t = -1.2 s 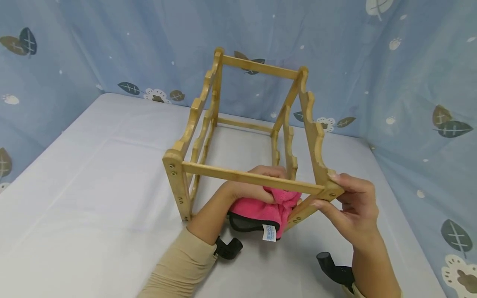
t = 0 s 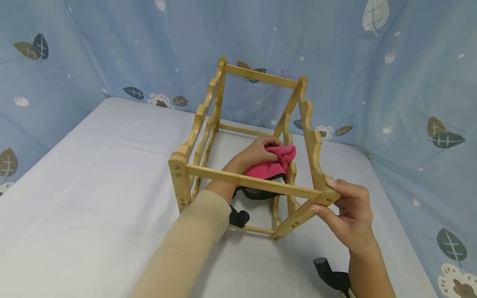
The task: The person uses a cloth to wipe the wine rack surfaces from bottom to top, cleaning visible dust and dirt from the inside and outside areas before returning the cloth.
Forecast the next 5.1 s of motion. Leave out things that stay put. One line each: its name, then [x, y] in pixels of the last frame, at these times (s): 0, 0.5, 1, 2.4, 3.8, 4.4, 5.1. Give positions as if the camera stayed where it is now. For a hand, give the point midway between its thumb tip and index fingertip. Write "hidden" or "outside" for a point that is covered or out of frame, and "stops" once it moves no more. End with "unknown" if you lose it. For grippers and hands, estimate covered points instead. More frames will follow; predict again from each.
pink cloth with black trim: [268, 171] [269, 155] [272, 138] [259, 148] [262, 170] [259, 182] [257, 196]
wooden wine rack: [253, 151] [253, 150] [253, 147] [252, 147] [260, 146] [262, 144] [264, 144]
left hand: [280, 156] [276, 137] [273, 119] [264, 137] [270, 161] [270, 168] [271, 191]
right hand: [323, 200] [321, 198] [320, 200] [321, 201] [329, 191] [330, 187] [330, 184]

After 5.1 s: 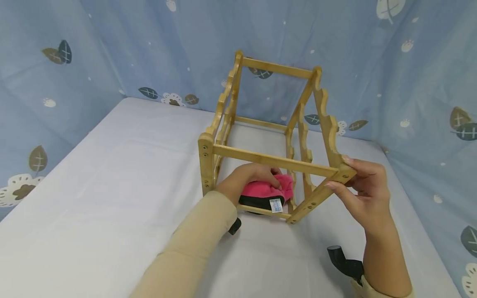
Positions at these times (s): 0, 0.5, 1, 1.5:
pink cloth with black trim: [267, 191] [268, 200] [274, 202] hidden
left hand: [281, 186] [282, 197] [286, 201] unknown

